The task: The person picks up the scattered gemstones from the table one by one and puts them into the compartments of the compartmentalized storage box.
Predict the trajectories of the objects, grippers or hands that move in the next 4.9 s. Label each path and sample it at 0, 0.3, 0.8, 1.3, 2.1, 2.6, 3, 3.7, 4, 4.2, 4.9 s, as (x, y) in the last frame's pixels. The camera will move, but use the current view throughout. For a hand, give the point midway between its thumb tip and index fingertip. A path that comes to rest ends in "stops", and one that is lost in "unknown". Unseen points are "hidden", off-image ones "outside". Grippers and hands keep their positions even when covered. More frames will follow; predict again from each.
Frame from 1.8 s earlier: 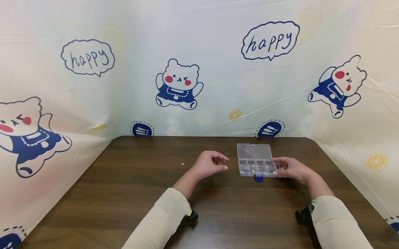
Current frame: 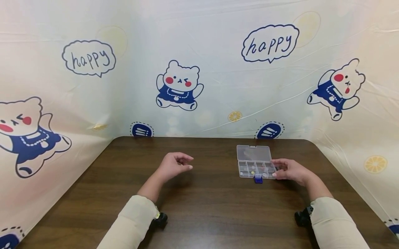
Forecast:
small pale gemstone: (182, 165) (182, 165) (182, 165) (182, 165) (183, 165) (183, 165) (183, 166) (183, 164) (185, 164) (187, 163) (199, 165)
left hand: (187, 164) (181, 164) (175, 163) (176, 164) (177, 166) (177, 167) (177, 166) (176, 165) (179, 165) (181, 164) (193, 166)

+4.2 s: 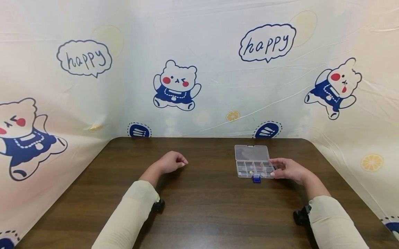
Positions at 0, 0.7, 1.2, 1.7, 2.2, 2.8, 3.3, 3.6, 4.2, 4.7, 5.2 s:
small pale gemstone: (185, 164) (197, 165) (209, 166) (221, 165) (231, 164) (242, 164) (253, 165) (258, 164) (268, 165) hidden hidden
left hand: (179, 165) (191, 166) (203, 167) (216, 166) (225, 166) (238, 165) (247, 166) (253, 165) (263, 167) (264, 171) (261, 168)

